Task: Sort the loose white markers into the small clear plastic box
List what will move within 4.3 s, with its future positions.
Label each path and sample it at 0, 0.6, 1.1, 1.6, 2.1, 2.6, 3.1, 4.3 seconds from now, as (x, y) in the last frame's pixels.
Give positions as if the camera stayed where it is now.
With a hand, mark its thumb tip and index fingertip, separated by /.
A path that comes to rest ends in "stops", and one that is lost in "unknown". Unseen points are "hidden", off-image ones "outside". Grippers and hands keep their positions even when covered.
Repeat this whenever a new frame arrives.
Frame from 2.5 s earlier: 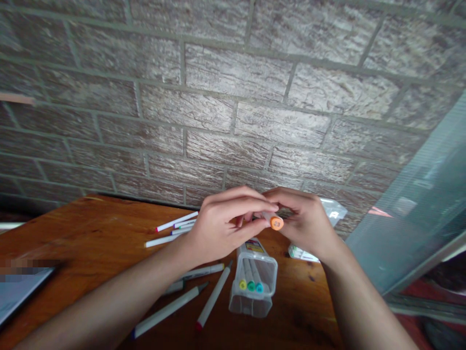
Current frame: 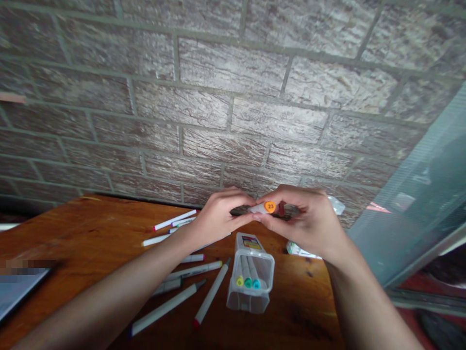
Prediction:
white marker with orange ends: (262, 208) (254, 212) (257, 215) (260, 208) (261, 193) (260, 193) (258, 203) (277, 219)
left hand: (260, 217)/(256, 212) (254, 209)/(259, 205) (256, 213)/(258, 209) (251, 211)/(251, 210) (250, 198)/(251, 192) (249, 199)/(250, 193) (245, 206)/(246, 203) (260, 217)/(260, 218)
right hand: (258, 214)/(258, 212) (268, 227)/(262, 204) (263, 228)/(257, 206) (269, 213)/(265, 206) (288, 191)/(285, 190) (288, 193)/(286, 190) (271, 216)/(272, 207) (309, 223)/(304, 229)

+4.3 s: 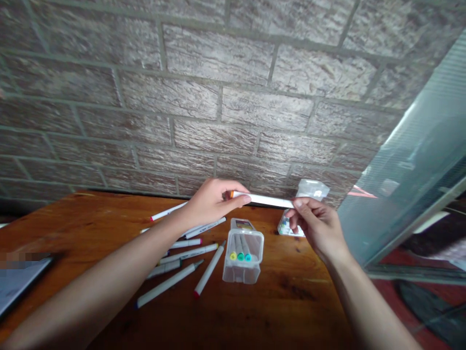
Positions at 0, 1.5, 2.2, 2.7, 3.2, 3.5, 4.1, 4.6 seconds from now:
white marker with orange ends: (265, 200) (265, 211) (274, 240) (284, 274) (261, 265) (256, 264) (254, 256) (253, 253)
left hand: (249, 199)/(250, 200) (246, 205)/(251, 200) (244, 203)/(251, 200) (252, 224)/(258, 223) (253, 227)/(256, 228) stops
right hand: (292, 201)/(289, 208) (290, 232)/(288, 226) unknown

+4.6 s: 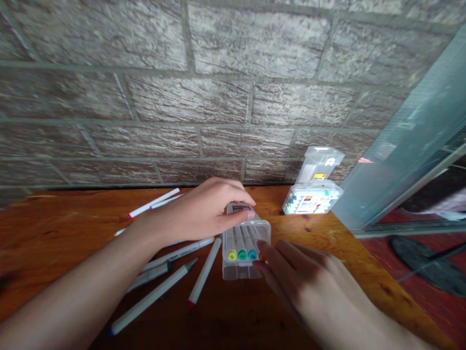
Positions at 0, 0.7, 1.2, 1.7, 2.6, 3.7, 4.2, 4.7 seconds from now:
white marker with black ends: (184, 232) (184, 232) (184, 232) (184, 232) (184, 232) (199, 230) (197, 223) (175, 194)
left hand: (254, 212)/(258, 213) (253, 212)/(257, 212) (245, 188)/(246, 194) (204, 201)/(186, 220) (194, 211)/(185, 225) (198, 224)/(197, 229) (199, 218)/(200, 222) (185, 193)/(186, 190)
right hand: (273, 260)/(262, 262) (266, 261)/(258, 256) (285, 168)/(281, 181) (266, 192)/(268, 212) (259, 197)/(265, 218) (258, 199)/(262, 218) stops

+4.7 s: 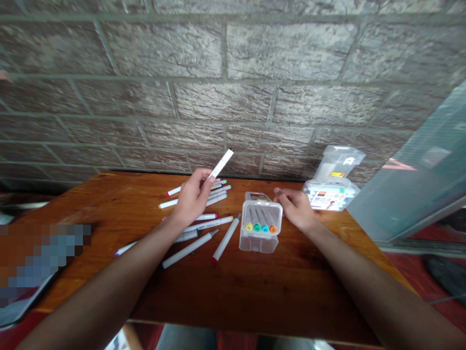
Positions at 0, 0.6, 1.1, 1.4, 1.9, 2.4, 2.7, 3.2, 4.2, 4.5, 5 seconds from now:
white marker with black ends: (217, 170) (246, 187) (255, 200) stops
left hand: (214, 178)/(213, 176) (229, 196)/(238, 185) (238, 206)/(244, 196) (237, 202)/(241, 194) (234, 202)/(235, 193) (234, 200)/(234, 193) (230, 194)/(230, 190) (228, 194)/(232, 190) (232, 193)/(233, 194) stops
right hand: (274, 188)/(275, 205) (305, 179)/(292, 178) (287, 199)/(287, 195) (289, 200)/(290, 188) (285, 201)/(284, 190) (284, 203)/(282, 193) (283, 198)/(281, 192) (281, 194)/(278, 187) (275, 197)/(277, 193) (276, 194)/(277, 191) (278, 192)/(277, 191)

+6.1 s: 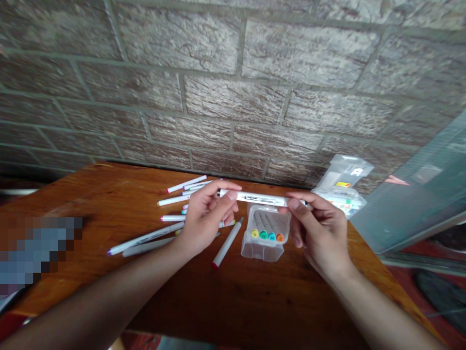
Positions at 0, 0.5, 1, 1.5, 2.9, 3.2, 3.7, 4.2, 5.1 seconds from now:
left hand: (239, 193)/(240, 192) (233, 190)/(239, 188) (228, 186)/(239, 185) (223, 186)/(238, 183) (225, 188)/(238, 187) (227, 187)/(239, 188) stops
right hand: (289, 200)/(286, 196) (294, 196)/(286, 195) (299, 196)/(288, 191) (301, 194)/(288, 189) stops

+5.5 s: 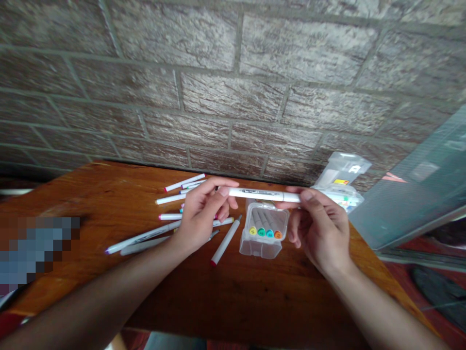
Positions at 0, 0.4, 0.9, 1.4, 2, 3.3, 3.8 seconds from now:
left hand: (230, 188)/(238, 186) (244, 198)/(240, 191) (242, 199)/(241, 191) (242, 198)/(241, 192) (242, 197)/(240, 193) (235, 192)/(240, 187) (226, 185)/(237, 184)
right hand: (302, 191)/(290, 192) (283, 202)/(289, 195) (289, 198)/(290, 193) (286, 200)/(290, 196) (287, 201)/(289, 196) (292, 196)/(288, 197) (297, 193)/(287, 194)

